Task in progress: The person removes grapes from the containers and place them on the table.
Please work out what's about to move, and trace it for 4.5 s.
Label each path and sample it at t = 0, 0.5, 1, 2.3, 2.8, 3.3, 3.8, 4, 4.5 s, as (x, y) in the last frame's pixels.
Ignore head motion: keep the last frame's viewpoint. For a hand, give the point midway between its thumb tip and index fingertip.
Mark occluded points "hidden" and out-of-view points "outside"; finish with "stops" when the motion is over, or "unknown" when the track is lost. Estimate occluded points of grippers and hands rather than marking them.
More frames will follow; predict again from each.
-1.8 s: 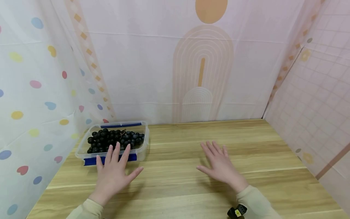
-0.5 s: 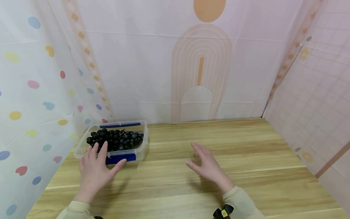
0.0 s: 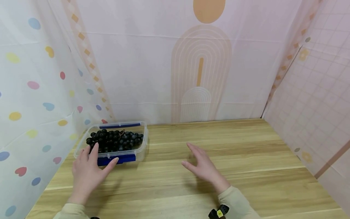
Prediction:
left hand: (100, 150) (90, 150) (79, 149) (68, 145) (70, 141) (69, 140) unknown
right hand: (177, 152) (173, 151) (169, 151) (160, 147) (155, 145) (151, 141) (149, 140) stops

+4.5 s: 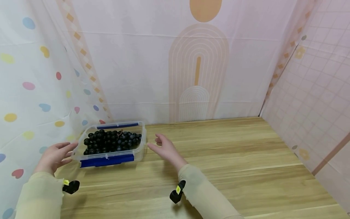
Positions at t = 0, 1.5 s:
right hand: (145, 138) (137, 138)

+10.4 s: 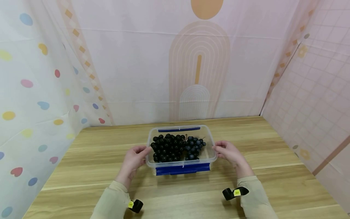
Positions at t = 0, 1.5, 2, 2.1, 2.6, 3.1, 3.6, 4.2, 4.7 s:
right hand: (204, 146) (205, 145) (208, 139) (208, 138) (207, 136) (202, 135) (199, 134) (197, 135) (194, 135)

